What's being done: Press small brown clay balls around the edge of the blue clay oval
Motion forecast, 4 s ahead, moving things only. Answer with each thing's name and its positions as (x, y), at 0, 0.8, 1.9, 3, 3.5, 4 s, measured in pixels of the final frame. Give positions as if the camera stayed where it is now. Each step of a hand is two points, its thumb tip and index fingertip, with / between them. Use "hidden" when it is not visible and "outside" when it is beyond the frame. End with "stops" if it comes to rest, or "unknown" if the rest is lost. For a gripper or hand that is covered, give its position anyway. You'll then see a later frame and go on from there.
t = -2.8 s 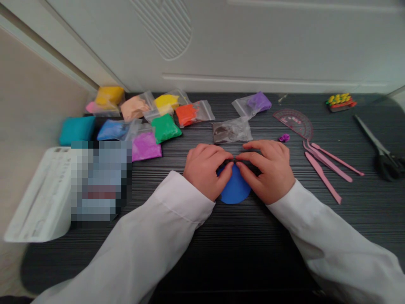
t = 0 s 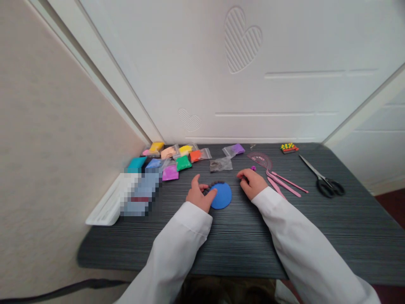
left hand: (215, 189)/(199, 176) (198, 172)/(202, 169) (187, 167)/(194, 165) stops
right hand: (244, 181)/(237, 178) (235, 179)/(244, 182) (239, 174)/(246, 173) (243, 172)/(247, 173) (242, 172)/(246, 172) (246, 169)/(243, 170)

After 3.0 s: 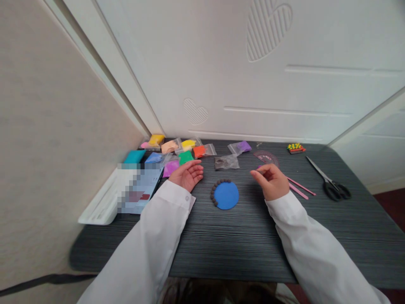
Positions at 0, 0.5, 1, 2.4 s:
left hand: (192, 163)/(200, 162) (192, 163)/(200, 161) (192, 163)/(200, 161) (190, 110)/(214, 97)
right hand: (253, 172)/(256, 173) (253, 171)/(256, 172) (258, 169)/(252, 169) (214, 147)/(217, 115)

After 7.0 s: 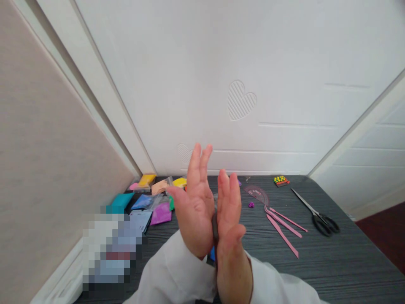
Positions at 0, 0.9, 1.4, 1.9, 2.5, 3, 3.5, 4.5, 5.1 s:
brown clay strip: (215, 228) (245, 187) (228, 178) (234, 182) (229, 179) (230, 183) (230, 185) (230, 189) (232, 195)
left hand: (167, 185)/(202, 145) (236, 196)/(236, 179) (221, 187)/(221, 177) (223, 191)/(227, 178) (222, 191)/(226, 172) (224, 196)/(224, 178) (223, 198)/(224, 181) (224, 204)/(230, 182) (223, 211)/(237, 191)
right hand: (241, 235)/(233, 182) (252, 181)/(248, 155) (242, 186)/(238, 173) (245, 186)/(244, 172) (241, 189)/(234, 173) (245, 188)/(239, 175) (233, 199)/(236, 178) (234, 199)/(239, 179) (236, 206)/(241, 188)

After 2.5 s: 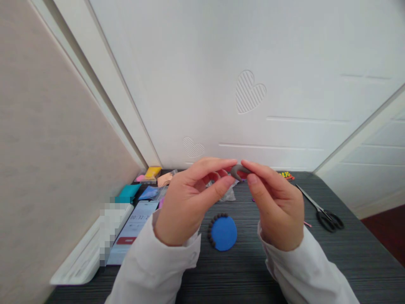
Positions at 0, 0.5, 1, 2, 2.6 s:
brown clay strip: (239, 171) (240, 175) (240, 176) (241, 180) (243, 186)
left hand: (232, 182)/(237, 164) (234, 188)/(234, 170) (233, 189)/(234, 172) (234, 195)/(241, 172) (233, 201)/(249, 182)
right hand: (250, 181)/(244, 164) (255, 180)/(250, 167) (243, 190)/(247, 169) (244, 190)/(250, 170) (247, 197)/(254, 178)

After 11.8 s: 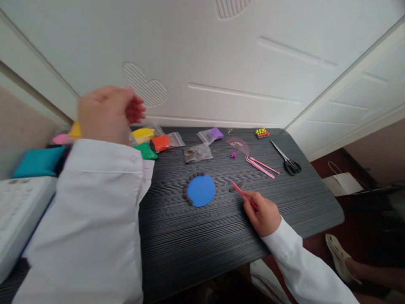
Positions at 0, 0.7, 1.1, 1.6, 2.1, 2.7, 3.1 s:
left hand: (128, 94)/(136, 100) (199, 145)/(194, 147) (198, 146)/(194, 147) (198, 145)/(194, 147) (197, 145)/(194, 147) stops

